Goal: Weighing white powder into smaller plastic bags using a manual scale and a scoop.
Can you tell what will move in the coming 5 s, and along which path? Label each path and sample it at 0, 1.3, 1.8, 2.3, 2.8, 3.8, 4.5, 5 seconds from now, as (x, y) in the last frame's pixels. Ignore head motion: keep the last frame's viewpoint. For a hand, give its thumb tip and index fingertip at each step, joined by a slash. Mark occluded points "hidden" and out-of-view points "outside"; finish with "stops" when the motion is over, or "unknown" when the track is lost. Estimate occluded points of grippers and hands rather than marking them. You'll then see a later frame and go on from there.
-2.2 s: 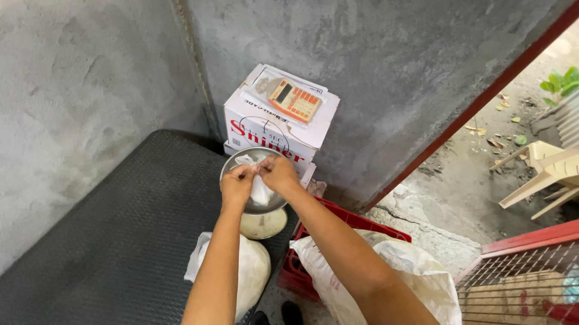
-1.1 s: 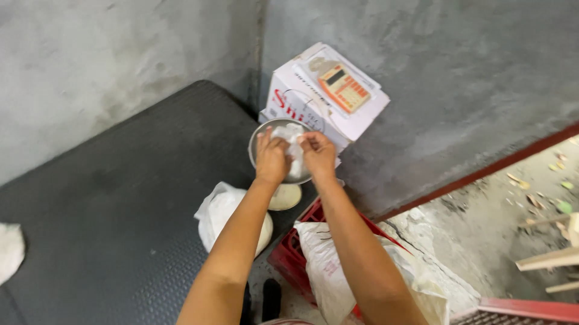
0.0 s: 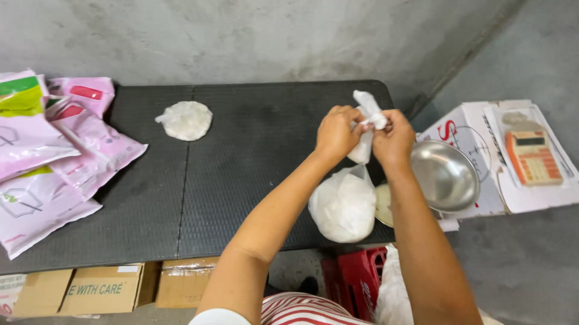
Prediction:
small knotted bag of white powder: (365, 134) (194, 153) (175, 145) stops
thin translucent plastic bag: hidden hidden hidden hidden hidden hidden (355, 221) outside
left hand: (367, 127)/(361, 123) (189, 128)/(184, 131) (192, 126)/(192, 124) (296, 112)/(301, 109) (320, 159)/(323, 156) (319, 166)/(319, 160) (326, 203)/(324, 199) outside/(403, 287)
right hand: (375, 123)/(378, 117) (191, 121)/(185, 118) (201, 134)/(198, 125) (311, 138)/(315, 128) (330, 204)/(345, 195) (332, 227)/(361, 210) (397, 265)/(397, 260) outside

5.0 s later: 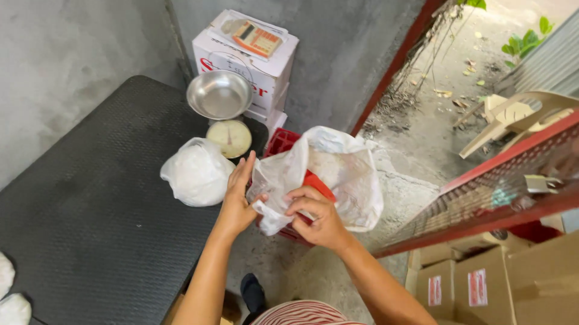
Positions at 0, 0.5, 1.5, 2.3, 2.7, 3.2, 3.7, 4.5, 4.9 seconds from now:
thin translucent plastic bag: (275, 191) (295, 248) (263, 146) (211, 85) (206, 85) (210, 87) (221, 84) (225, 91) (225, 91)
red plastic scoop: (318, 187) (318, 187) (318, 187) (318, 187) (318, 187) (318, 187) (318, 187) (318, 187) (324, 170)
left hand: (268, 194)/(252, 155) (281, 244)/(288, 232) (238, 157)/(235, 147) (199, 90)/(196, 81) (181, 94)/(180, 74) (190, 104)/(193, 79) (202, 103)/(197, 76) (253, 105)/(257, 77) (307, 141)/(306, 117)
right hand: (296, 216)/(290, 213) (312, 252)/(312, 251) (301, 123)/(289, 119) (218, 84)/(225, 49) (232, 92)/(221, 58) (232, 91)/(215, 55) (209, 106)/(205, 96) (263, 136)/(255, 120) (335, 174)/(333, 164)

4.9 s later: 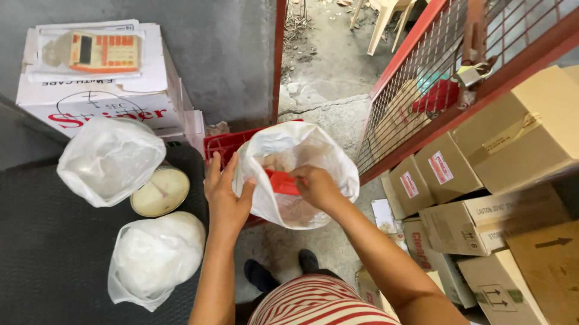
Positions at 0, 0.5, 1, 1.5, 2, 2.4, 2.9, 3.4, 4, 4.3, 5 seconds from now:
red plastic scoop: (283, 182) (278, 186) (306, 171) (305, 184) (292, 181) (285, 177) (276, 177) (285, 179) (335, 175) (278, 167) (148, 152)
left hand: (253, 180)/(234, 155) (271, 200)/(254, 185) (281, 157)/(272, 149) (289, 200)/(272, 186) (288, 197)/(271, 181) (283, 191)/(268, 178) (283, 192)/(268, 177) (282, 191)/(264, 178) (246, 198)/(227, 186) (171, 208)/(144, 193) (122, 190)/(107, 176)
right hand: (299, 185)/(291, 176) (295, 194)/(294, 184) (328, 181)/(329, 173) (324, 186)/(323, 183) (306, 185)/(308, 178) (296, 180)/(298, 171) (286, 178)/(287, 166) (306, 184)/(307, 176) (370, 185)/(372, 180) (308, 177)/(312, 170) (145, 155)/(141, 142)

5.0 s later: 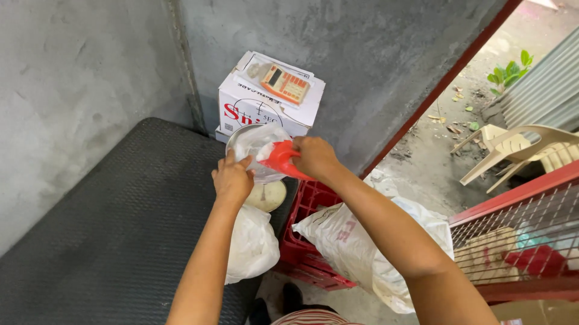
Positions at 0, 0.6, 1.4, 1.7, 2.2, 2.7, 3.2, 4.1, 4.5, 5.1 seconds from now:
red plastic scoop: (281, 158) (297, 164) (322, 174) (374, 205) (435, 294) (382, 255) (384, 246) (369, 235) (376, 239) (420, 287)
left hand: (254, 173)/(252, 158) (239, 171)/(235, 145) (279, 183)/(268, 150) (325, 208)/(320, 176) (387, 258)/(371, 230) (379, 260)/(373, 239) (387, 254)/(382, 233) (389, 249)/(384, 230) (384, 249)/(380, 230) (386, 261)/(373, 239)
right hand: (293, 161)/(296, 150) (264, 144)/(267, 147) (339, 189)/(346, 189) (390, 222)/(396, 223) (451, 314)/(457, 315) (386, 269)/(385, 269) (391, 262)/(392, 253) (371, 240)/(374, 237) (379, 243)/(384, 240) (435, 303)/(441, 304)

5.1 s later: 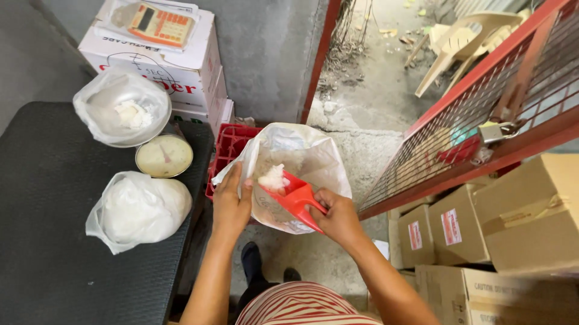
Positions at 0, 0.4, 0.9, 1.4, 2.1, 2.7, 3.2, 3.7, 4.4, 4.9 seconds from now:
thin translucent plastic bag: (122, 107) (122, 107) (122, 107) (128, 104) (133, 99) stops
red plastic scoop: (294, 196) (295, 191) (187, 136) (133, 98) (134, 89) (287, 186) (340, 207) (284, 189) (267, 185) (277, 163)
left hand: (249, 180)/(238, 164) (229, 190)/(216, 173) (120, 156)/(94, 139) (131, 127)/(118, 112) (97, 131)/(73, 112) (255, 214)/(231, 187) (259, 252)/(239, 226) (257, 221)/(241, 197) (250, 171)/(241, 156) (249, 151)/(244, 139)
right hand: (309, 207)/(315, 206) (316, 199)/(320, 196) (207, 135)/(217, 127) (144, 91)/(140, 87) (151, 93)/(158, 84) (304, 193)/(308, 195) (355, 215)/(360, 216) (294, 195)/(295, 185) (273, 187)/(274, 179) (287, 169)/(287, 160)

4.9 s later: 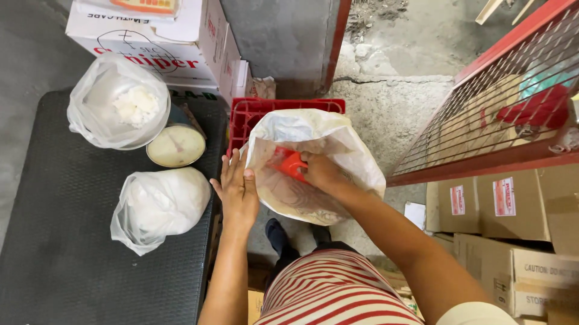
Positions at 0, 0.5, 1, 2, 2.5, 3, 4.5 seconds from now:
thin translucent plastic bag: (119, 102) (119, 102) (119, 102) (119, 102) (110, 123) (71, 123) (104, 214)
red plastic scoop: (289, 162) (274, 154) (285, 174) (164, 140) (67, 121) (40, 106) (331, 206)
left hand: (249, 170)/(243, 152) (252, 159)/(249, 143) (243, 167)/(238, 146) (115, 168)/(84, 150) (98, 149)/(81, 137) (68, 152)/(49, 137) (257, 290)/(239, 271)
right hand: (300, 169)/(300, 158) (282, 159)/(283, 151) (300, 181)/(306, 173) (188, 137)/(197, 126) (81, 113)/(76, 111) (59, 110)/(59, 99) (347, 212)/(354, 214)

